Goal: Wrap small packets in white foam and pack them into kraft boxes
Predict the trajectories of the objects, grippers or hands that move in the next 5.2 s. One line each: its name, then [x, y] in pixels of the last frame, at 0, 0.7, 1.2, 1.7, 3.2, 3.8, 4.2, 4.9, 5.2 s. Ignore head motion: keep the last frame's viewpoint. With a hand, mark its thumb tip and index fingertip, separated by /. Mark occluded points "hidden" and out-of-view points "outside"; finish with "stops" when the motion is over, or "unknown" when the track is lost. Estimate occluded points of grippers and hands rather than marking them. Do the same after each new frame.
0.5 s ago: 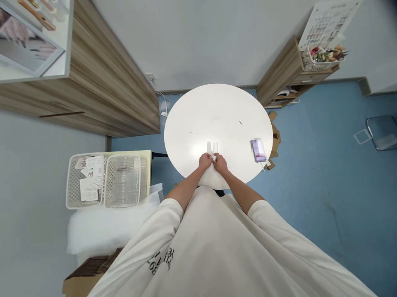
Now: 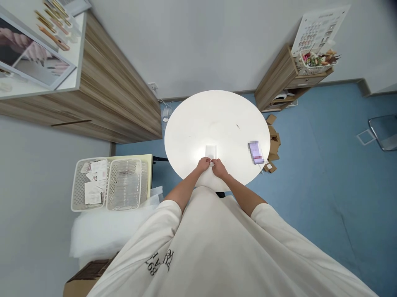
small clear case with white insert: [211, 153] [212, 155] [210, 158] [209, 155] [180, 152] stops
left hand: [209, 163]/[211, 161] [208, 167]/[212, 160] [208, 165]/[208, 161] [207, 172]/[209, 161] [176, 167]/[178, 156] [179, 168]/[182, 158] [202, 179]/[202, 169] [178, 228]/[172, 217] [146, 276]/[140, 268]
right hand: [215, 167]/[212, 161] [216, 170]/[212, 162] [214, 164]/[211, 161] [212, 156]/[211, 153] [184, 163]/[181, 154] [196, 163]/[195, 157] [213, 174]/[210, 168] [187, 214]/[182, 208] [152, 256]/[147, 252]

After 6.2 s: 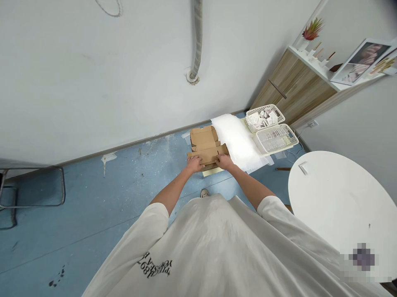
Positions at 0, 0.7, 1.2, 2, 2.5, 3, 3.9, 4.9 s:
kraft cardboard mailer box: [206, 146] [206, 142] [205, 141] [275, 145] [334, 195] [331, 203] [327, 199] [329, 199]
left hand: [204, 166]/[202, 161] [201, 160]/[204, 159] [202, 155]/[206, 153] [269, 148]/[272, 150] [331, 191]/[332, 194] [322, 201]/[322, 205] [311, 196]/[314, 199] [318, 200]/[326, 201]
right hand: [216, 161]/[215, 159] [219, 159]/[216, 155] [223, 150]/[219, 145] [296, 161]/[293, 150] [359, 217]/[356, 206] [341, 228]/[335, 219] [327, 216]/[324, 213] [352, 211]/[344, 206]

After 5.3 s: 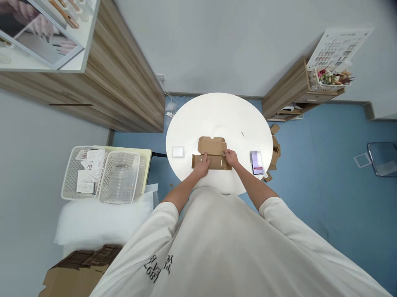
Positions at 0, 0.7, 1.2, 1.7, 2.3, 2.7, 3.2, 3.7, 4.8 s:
left hand: [206, 169]/[211, 160] [204, 169]/[208, 159] [197, 164]/[196, 159] [204, 167]/[203, 159] [202, 170]/[204, 164] [201, 169]/[203, 164] [202, 170]/[207, 156] stops
right hand: [227, 151]/[223, 152] [215, 168]/[216, 154] stops

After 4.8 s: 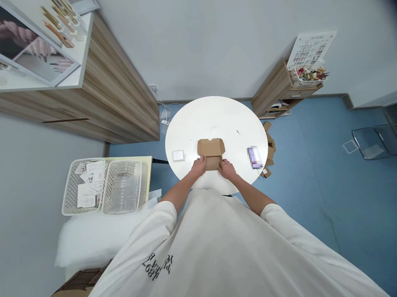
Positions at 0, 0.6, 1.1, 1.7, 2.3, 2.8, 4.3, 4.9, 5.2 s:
small clear case with white insert: [178, 155] [178, 155] [178, 155] [178, 155] [181, 156] [208, 162] [212, 162] stops
left hand: [203, 172]/[207, 157] [204, 172]/[208, 158] [203, 172]/[207, 158] [179, 157]/[176, 153] [180, 157]/[176, 156] [204, 163]/[201, 161] [201, 155]/[198, 152] [204, 149]/[204, 153] [200, 146]/[202, 152]
right hand: [220, 168]/[220, 165] [216, 170]/[219, 163] [218, 170]/[216, 156] [218, 170]/[216, 158] [218, 170]/[215, 158] [218, 170]/[216, 157] [223, 153]/[223, 150] [222, 152]/[222, 154] [225, 147]/[222, 151]

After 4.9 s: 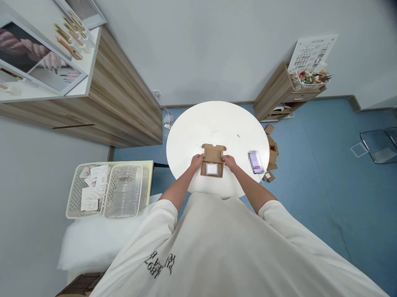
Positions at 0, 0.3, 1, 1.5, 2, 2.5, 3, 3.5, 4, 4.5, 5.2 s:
left hand: [204, 154]/[204, 158] [200, 151]/[202, 156] [196, 146]/[202, 153] [202, 157]/[202, 159] [201, 173]/[203, 165] [202, 171]/[200, 158] [201, 160]/[201, 153] [202, 158]/[204, 153] [203, 160]/[205, 152] [203, 165]/[205, 150] [201, 162]/[199, 152]
right hand: [222, 156]/[222, 158] [225, 152]/[222, 156] [230, 147]/[220, 150] [222, 154]/[218, 156] [219, 172]/[219, 166] [220, 170]/[219, 159] [223, 161]/[221, 153] [223, 159]/[221, 153] [221, 160]/[221, 151] [217, 165]/[221, 151] [221, 159]/[224, 152]

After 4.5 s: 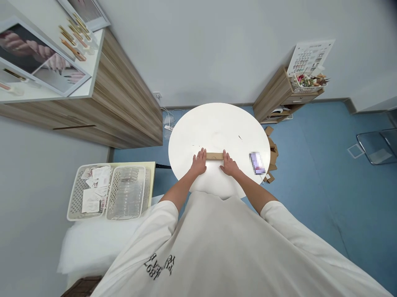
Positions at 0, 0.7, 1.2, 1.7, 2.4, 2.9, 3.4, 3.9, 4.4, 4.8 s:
kraft cardboard mailer box: [214, 156] [213, 159] [212, 166] [214, 171] [244, 167] [283, 171] hidden hidden hidden hidden
left hand: [206, 166]/[207, 151] [204, 163]/[201, 153] [205, 175]/[200, 166] [207, 177]/[203, 164] [236, 176]/[235, 163] [277, 179]/[274, 166] [288, 170]/[285, 157] [280, 172]/[278, 160] [262, 173]/[260, 163] [243, 177]/[240, 167]
right hand: [219, 166]/[223, 152] [223, 160]/[226, 153] [222, 173]/[224, 167] [220, 177]/[221, 173] unknown

